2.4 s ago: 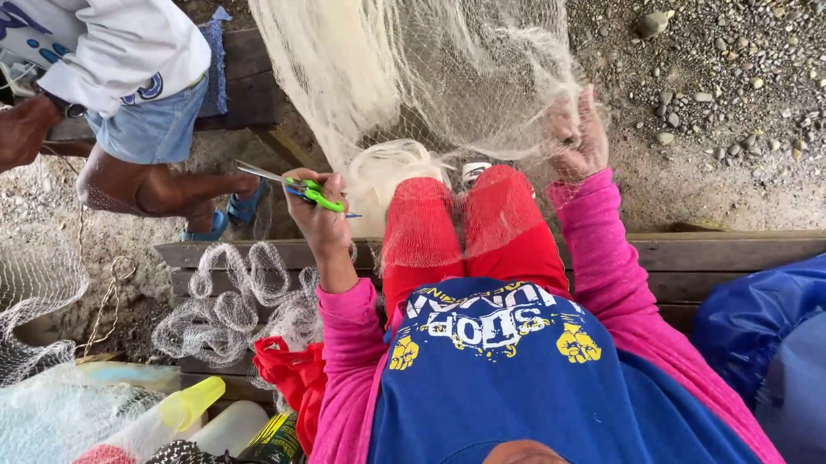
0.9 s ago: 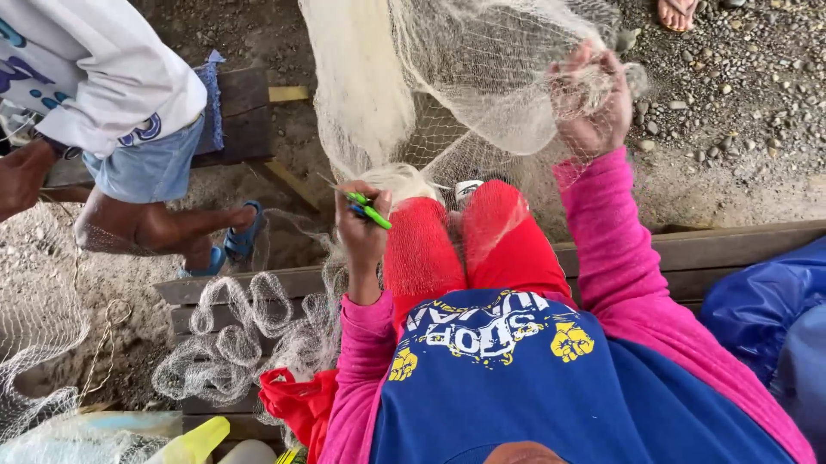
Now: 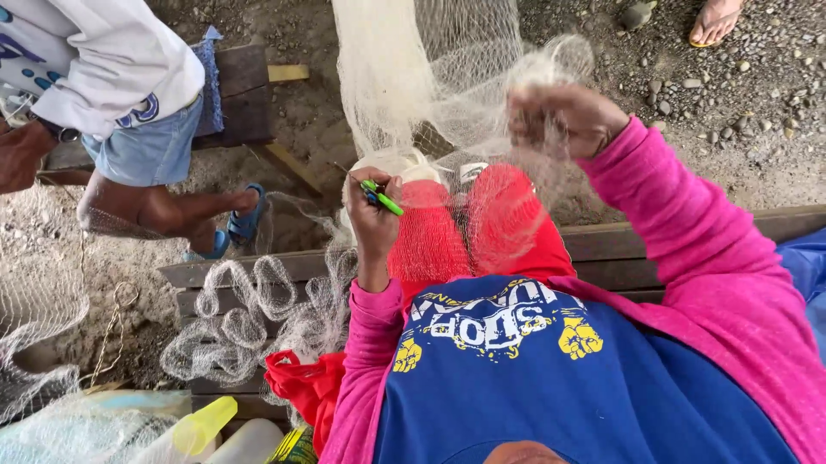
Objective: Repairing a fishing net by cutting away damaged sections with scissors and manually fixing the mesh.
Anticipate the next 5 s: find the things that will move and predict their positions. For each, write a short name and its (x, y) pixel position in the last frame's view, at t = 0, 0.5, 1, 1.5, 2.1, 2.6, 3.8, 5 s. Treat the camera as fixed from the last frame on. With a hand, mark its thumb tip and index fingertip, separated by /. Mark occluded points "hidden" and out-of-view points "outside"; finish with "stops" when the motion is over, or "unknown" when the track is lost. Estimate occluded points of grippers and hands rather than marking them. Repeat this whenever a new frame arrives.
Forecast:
green-handled scissors: (374, 192) (427, 192) (477, 189) (580, 188) (601, 181) (466, 27) (171, 151) (158, 88)
white fishing net: (452, 97) (488, 74) (526, 66) (529, 62) (517, 52) (528, 65) (443, 61) (465, 53)
blue netting needle: (372, 197) (421, 197) (474, 196) (568, 196) (588, 193) (466, 41) (176, 159) (171, 101)
left hand: (397, 178)/(384, 179) (444, 181)/(439, 180) (492, 185)/(490, 164) (572, 188)/(592, 166) (583, 182)/(619, 163) (513, 29)/(503, 16) (211, 128)/(186, 137) (192, 80)/(157, 61)
right hand: (518, 95)/(525, 107) (630, 4)/outside (708, 5)/outside (670, 31)/(654, 14) (710, 29)/(709, 25) (700, 35)/(702, 16) outside outside

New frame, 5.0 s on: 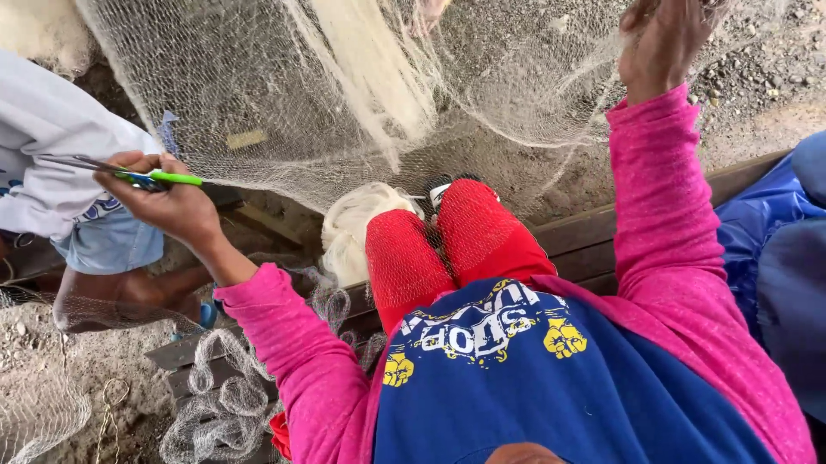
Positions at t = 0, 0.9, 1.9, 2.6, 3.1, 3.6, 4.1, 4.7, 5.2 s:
green-handled scissors: (125, 173) (105, 174) (79, 182) (80, 188) (89, 179) (183, 107) outside (341, 23) (356, 53)
white fishing net: (400, 90) (385, 97) (395, 101) (325, 103) (354, 85) (406, 62) outside outside outside
blue netting needle: (139, 182) (120, 182) (90, 190) (92, 195) (103, 188) (192, 117) outside (335, 31) (351, 63)
left hand: (157, 160)/(121, 149) (124, 160)/(92, 150) (91, 167)/(66, 164) (97, 175)/(75, 170) (104, 167)/(85, 159) (206, 90)/(187, 97) outside (379, 29)/(358, 12) (390, 62)/(379, 40)
right hand: outside (682, 1)/(668, 23) (647, 21)/outside (482, 91)/(462, 99) (537, 1)/outside outside outside outside outside/(447, 14)

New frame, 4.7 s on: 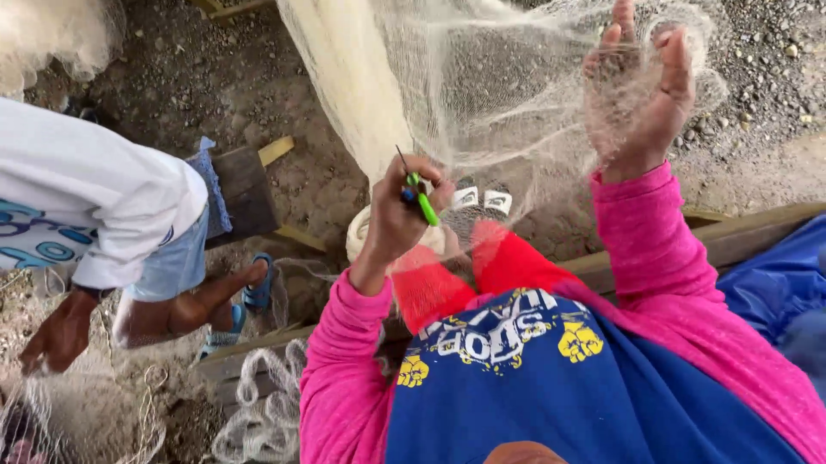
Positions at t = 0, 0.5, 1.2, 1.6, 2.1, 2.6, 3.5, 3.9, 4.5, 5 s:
green-handled scissors: (414, 187) (418, 186) (409, 184) (414, 212) (432, 231) (444, 217) (416, 221) (418, 216) (413, 215) (415, 204)
white fishing net: (465, 97) (437, 94) (433, 57) (441, 136) (446, 160) (457, 133) (436, 124) (427, 134) (437, 124) (427, 116)
blue netting needle: (408, 195) (413, 196) (404, 192) (412, 220) (431, 240) (441, 227) (415, 230) (416, 225) (413, 224) (415, 212)
left hand: (449, 191)/(432, 182) (450, 193)/(442, 178) (425, 178)/(424, 165) (434, 203)/(426, 190) (454, 220)/(448, 210) (460, 212)/(454, 203) (438, 215)/(429, 197) (440, 208)/(431, 191) (435, 206)/(424, 190) (433, 195)/(429, 178)
right hand: (672, 37)/(655, 45) (567, 111)/(507, 146) (569, 70)/(544, 69) (575, 165)/(508, 161) (512, 173)/(525, 184) (578, 85)/(585, 120) (549, 85)/(541, 95) (525, 138)/(473, 127) (524, 90)/(513, 92) (503, 96)/(500, 109)

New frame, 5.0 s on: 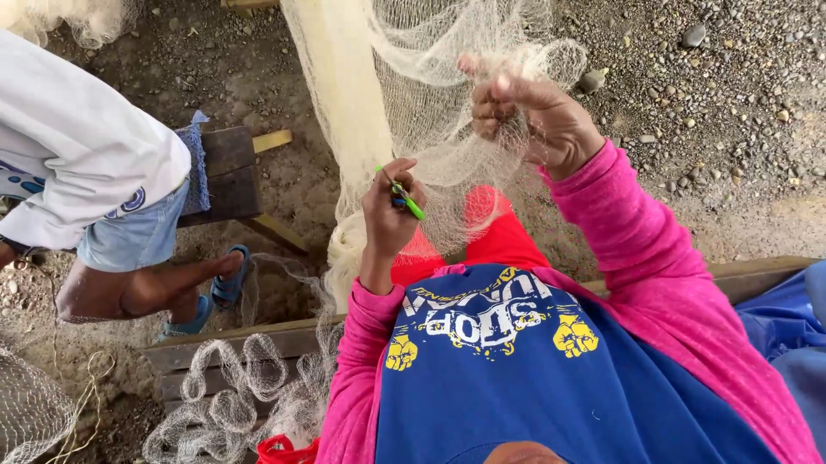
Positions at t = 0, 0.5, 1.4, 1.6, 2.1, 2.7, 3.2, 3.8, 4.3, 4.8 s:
green-handled scissors: (399, 192) (418, 194) (417, 125) (391, 133) (404, 101) (385, 102) (407, 84) (416, 78) stops
white fishing net: (419, 97) (438, 86) (470, 81) (462, 83) (468, 72) (460, 77) (476, 79) (480, 83) (482, 75) (483, 71)
blue netting needle: (398, 201) (416, 206) (406, 131) (387, 146) (393, 108) (382, 118) (407, 103) (415, 97) stops
left hand: (419, 186)/(416, 166) (443, 190)/(437, 169) (467, 121)/(440, 94) (446, 130)/(418, 110) (452, 90)/(426, 64) (439, 101)/(407, 86) (453, 83)/(430, 64) (467, 82)/(442, 61) stops
right hand: (500, 78)/(496, 94) (524, 64)/(493, 61) (517, 98)/(482, 93) (490, 113)/(513, 85) (519, 82)/(493, 78) (508, 89)/(515, 62) (523, 86)/(533, 67) (530, 75)/(528, 47) (545, 63)/(504, 86) (543, 81)/(493, 88)

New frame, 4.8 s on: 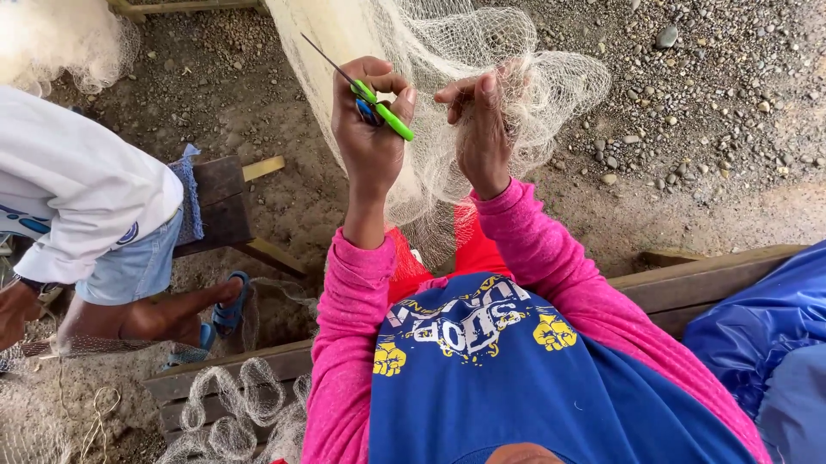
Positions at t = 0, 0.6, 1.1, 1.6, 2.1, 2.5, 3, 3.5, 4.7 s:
green-handled scissors: (363, 92) (370, 89) (359, 123) (398, 158) (389, 140) (386, 126) (383, 123) (387, 120) (401, 104)
white fishing net: (429, 80) (430, 84) (422, 87) (418, 86) (417, 86) (411, 85) (406, 84) (408, 83) (431, 69)
blue netting needle: (365, 110) (371, 107) (357, 143) (361, 188) (340, 169) (336, 159) (335, 157) (342, 155) (347, 140)
left hand: (410, 91)/(385, 75) (414, 92)/(394, 74) (414, 131)/(363, 85) (390, 157)/(384, 124) (383, 131)/(372, 104) (363, 115)/(366, 94) (358, 112)/(360, 94) (383, 115)/(369, 91) (373, 83)/(377, 66)
right hand: (488, 85)/(445, 96) (482, 86)/(443, 97) (484, 80)/(442, 90) (482, 84)/(454, 82) (468, 98)/(481, 75) (480, 83)/(438, 87) (454, 107)/(471, 81) (453, 106)/(472, 80) (491, 96)/(478, 64)

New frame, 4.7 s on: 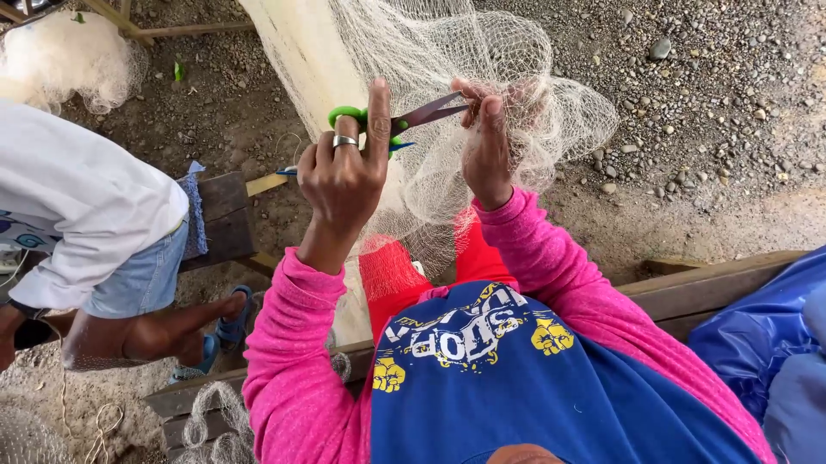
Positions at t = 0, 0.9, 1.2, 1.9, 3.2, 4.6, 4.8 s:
green-handled scissors: (398, 124) (389, 126) (344, 145) (367, 390) (363, 374) hidden hidden
white fishing net: (426, 90) (416, 94) (409, 96) (412, 98) (423, 147) (402, 107) (395, 100)
blue netting needle: (346, 159) (337, 160) (341, 168) hidden hidden (317, 169) (303, 173)
left hand: (371, 105)/(374, 90) (370, 107)/(364, 94) (363, 156)/(325, 124) (371, 403)/(356, 399) (375, 384)/(355, 381) (364, 156)/(353, 141) (335, 148)/(324, 148)
right hand: (484, 114)/(471, 84) (471, 112)/(448, 90) (490, 83)/(459, 71) (480, 77)/(456, 78) (489, 83)/(463, 87) (458, 100)/(435, 101) (454, 92)/(445, 102)

